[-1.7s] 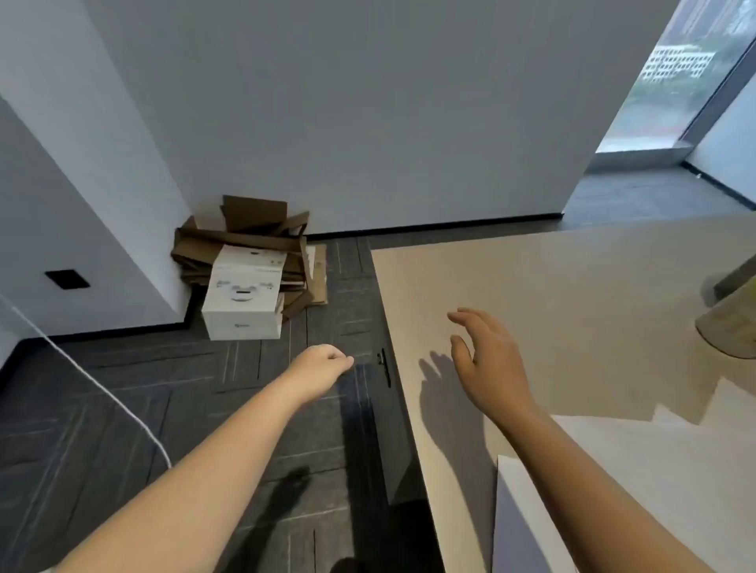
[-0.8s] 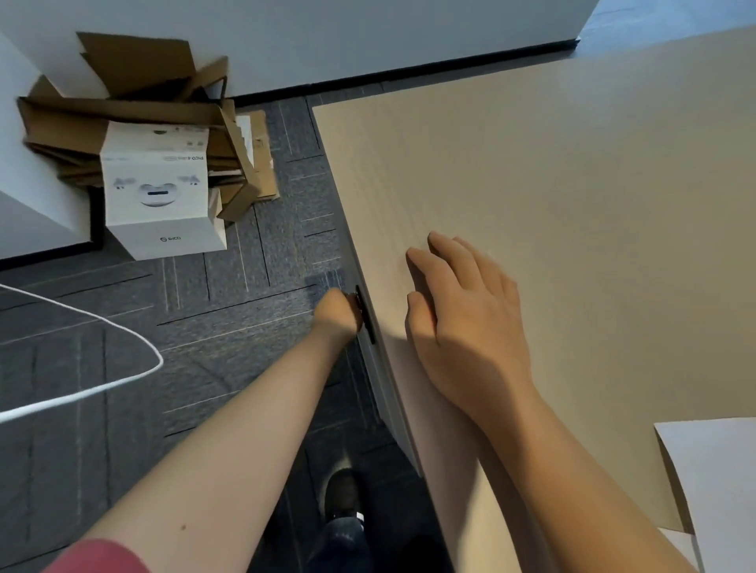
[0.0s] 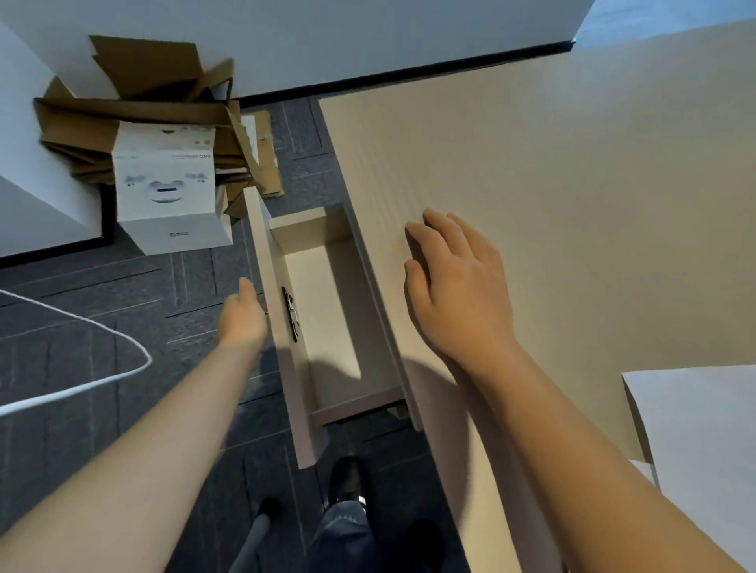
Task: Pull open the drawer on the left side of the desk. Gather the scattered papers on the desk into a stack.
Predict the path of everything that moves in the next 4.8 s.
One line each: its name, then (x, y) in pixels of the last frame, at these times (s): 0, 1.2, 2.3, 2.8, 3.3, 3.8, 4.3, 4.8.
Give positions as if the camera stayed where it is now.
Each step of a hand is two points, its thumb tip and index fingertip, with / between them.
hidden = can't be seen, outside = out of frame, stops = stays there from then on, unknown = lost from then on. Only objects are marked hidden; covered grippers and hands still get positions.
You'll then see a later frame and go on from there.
light wood desk drawer: (327, 321) (304, 327) (304, 327) (304, 327) (304, 327) hidden hidden hidden
stack of white paper sheets: (699, 443) (699, 443) outside outside outside (692, 479) outside outside
left hand: (245, 277)/(271, 305) (249, 304)/(254, 284) outside outside outside outside outside outside
right hand: (410, 259)/(410, 224) (409, 251)/(410, 228) outside outside outside outside outside outside

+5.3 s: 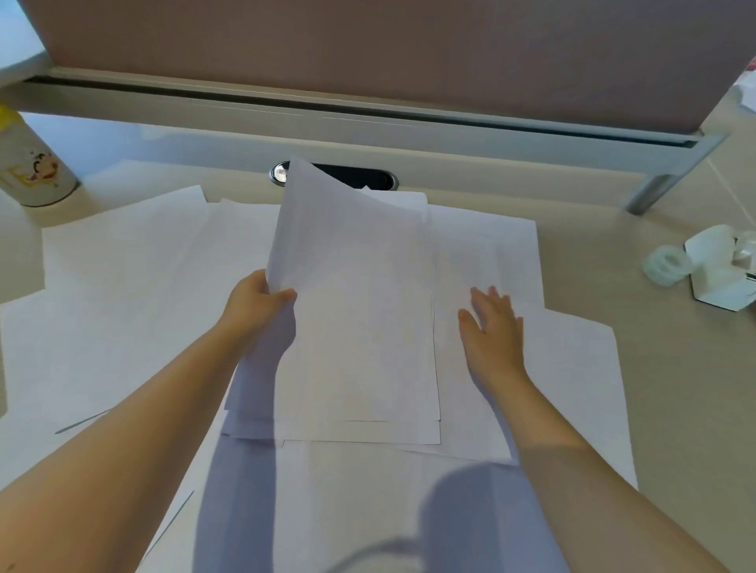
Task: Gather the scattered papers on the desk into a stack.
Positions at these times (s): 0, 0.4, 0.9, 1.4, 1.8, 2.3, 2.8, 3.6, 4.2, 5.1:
stack of white paper sheets: (360, 319) (362, 327) (322, 362) (354, 393) (420, 407) (396, 363) (383, 371) (336, 401) (343, 409) (330, 396)
left hand: (291, 290)/(291, 282) (303, 298)/(306, 289) (240, 335)/(232, 337) (275, 366)/(270, 364) (358, 373)/(356, 368) (295, 330)/(283, 325) (235, 322)/(236, 339) (249, 381)/(221, 370) (252, 378)/(229, 374) (243, 384)/(249, 362)
right hand: (462, 307)/(471, 287) (417, 300)/(434, 273) (438, 333)/(467, 305) (480, 369)/(534, 349) (504, 358)/(516, 382) (472, 341)/(467, 318) (480, 351)/(477, 334) (435, 356)/(433, 369) (426, 363)/(461, 328) (387, 378)/(406, 362)

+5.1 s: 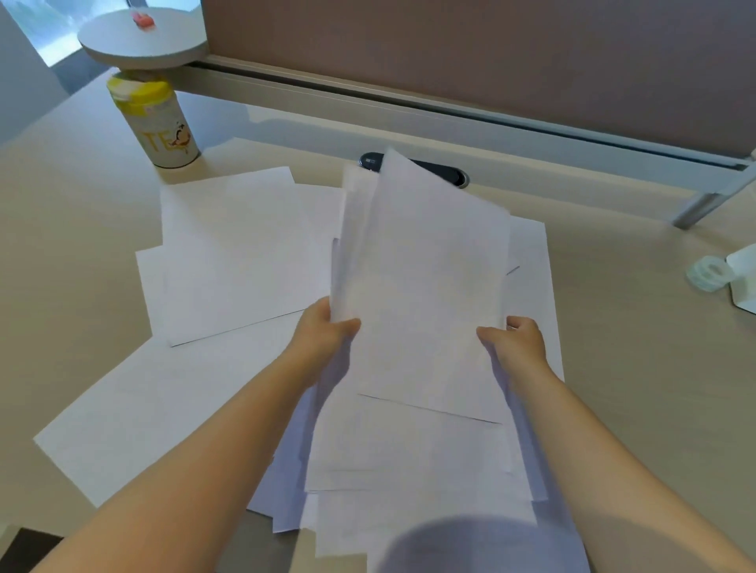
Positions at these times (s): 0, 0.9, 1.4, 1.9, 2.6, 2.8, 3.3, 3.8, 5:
stack of white paper sheets: (419, 343) (251, 300) (275, 287) (323, 336) (366, 299) (378, 304) (359, 305) (340, 320) (304, 303)
left hand: (354, 321)/(356, 307) (169, 268)/(161, 269) (205, 254)/(204, 241) (247, 293)/(249, 294) (306, 254)/(305, 242) (313, 261)/(302, 244) (248, 271)/(240, 257) (218, 329)/(208, 326) (233, 234)/(219, 245)
right hand: (467, 334)/(481, 324) (316, 273)/(323, 267) (331, 272)/(329, 268) (415, 322)/(410, 332) (432, 293)/(436, 279) (453, 302)/(454, 297) (445, 300)/(449, 286) (437, 301)/(457, 287) (360, 271)/(356, 258)

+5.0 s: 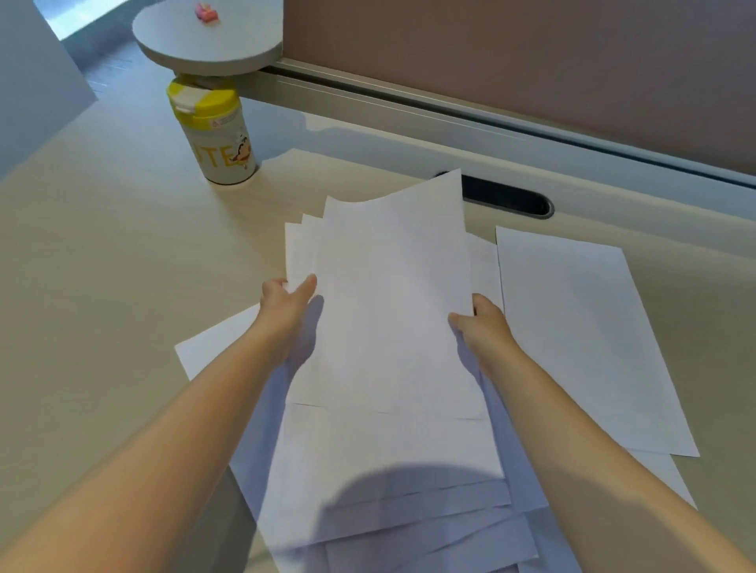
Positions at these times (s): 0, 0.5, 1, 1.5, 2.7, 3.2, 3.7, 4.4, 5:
stack of white paper sheets: (387, 354) (365, 360) (363, 361) (339, 367) (300, 346) (452, 405) (586, 461) (504, 445) (459, 427)
left hand: (311, 274)/(288, 281) (279, 310)/(274, 304) (278, 314)/(275, 307) (243, 305)/(239, 298) (214, 321)/(217, 306) (375, 378)/(360, 367) (522, 454)/(519, 441) (396, 425)/(396, 429) (362, 418)/(339, 416)
right hand: (453, 320)/(443, 302) (446, 322)/(462, 303) (449, 339)/(485, 310) (468, 328)/(464, 342) (362, 316)/(358, 314) (522, 357)/(503, 334) (637, 400)/(629, 394) (563, 398)/(542, 385) (518, 379)/(516, 367)

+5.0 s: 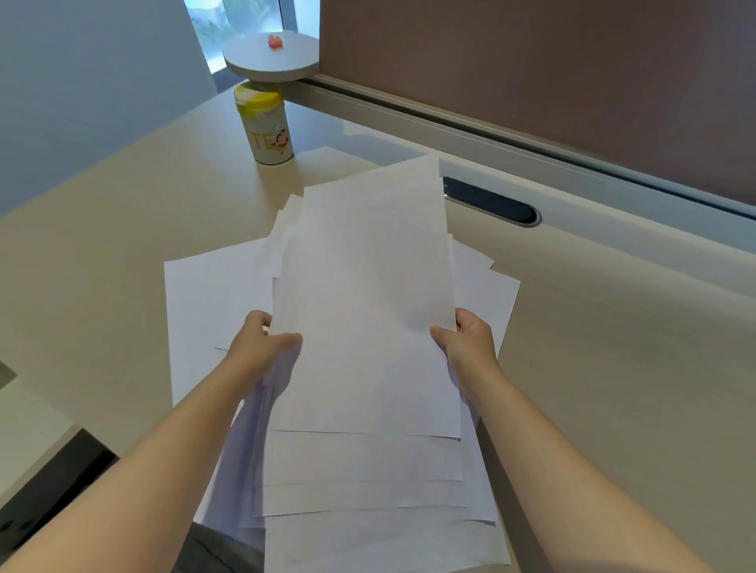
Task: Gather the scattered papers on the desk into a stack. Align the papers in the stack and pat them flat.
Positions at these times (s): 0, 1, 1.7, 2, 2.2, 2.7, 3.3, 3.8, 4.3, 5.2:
stack of white paper sheets: (369, 360) (312, 292) (288, 301) (279, 299) (266, 304) (305, 290) (348, 312) (328, 311) (313, 320) (231, 34)
left hand: (295, 334)/(279, 328) (261, 266)/(260, 261) (223, 271)/(226, 277) (220, 271)/(220, 273) (207, 275)/(207, 277) (238, 259)/(226, 249) (287, 266)/(250, 244) (266, 275)/(231, 271) (253, 296)/(253, 293) (157, 137)/(162, 89)
right hand: (429, 334)/(422, 317) (372, 283)/(372, 277) (339, 255)/(358, 251) (345, 247)/(351, 256) (312, 280)/(316, 287) (361, 272)/(359, 262) (398, 293)/(431, 267) (378, 282)/(404, 267) (358, 290)/(367, 288) (322, 115)/(330, 104)

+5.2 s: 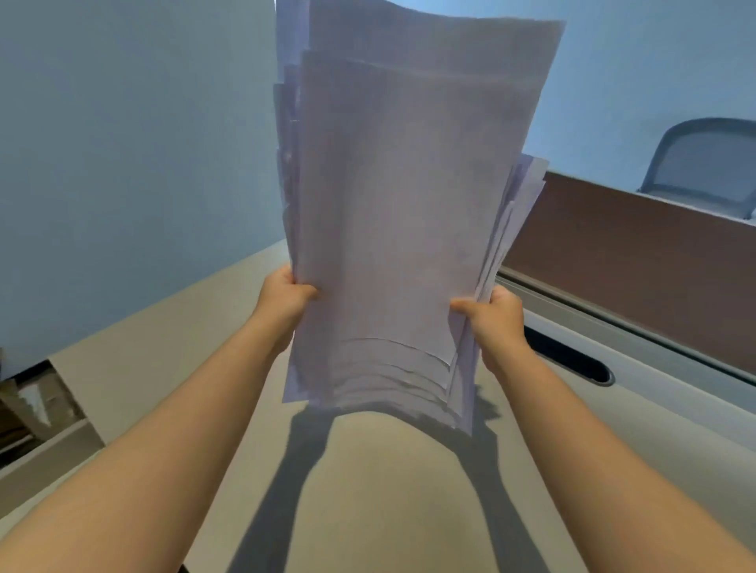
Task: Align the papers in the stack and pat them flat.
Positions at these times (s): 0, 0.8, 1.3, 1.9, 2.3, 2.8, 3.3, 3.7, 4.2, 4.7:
stack of white paper sheets: (390, 236) (404, 250) (409, 268) (410, 280) (410, 284) (404, 302) (406, 325) (408, 328) (411, 315) (410, 325)
left hand: (316, 298)/(326, 263) (350, 284)/(340, 261) (363, 277)/(352, 244) (356, 288)/(353, 260) (354, 294)/(349, 271) (358, 295)/(354, 271) (355, 296)/(348, 278) (345, 309)/(346, 286) (359, 252)/(355, 247) (317, 234)/(319, 238)
right hand: (451, 300)/(453, 287) (455, 296)/(462, 276) (457, 287)/(468, 254) (464, 261)/(491, 230) (471, 243)/(476, 196) (461, 233)/(529, 138) (438, 270)/(453, 219) (474, 294)/(513, 237) (465, 288)/(480, 272) (463, 309)/(475, 293)

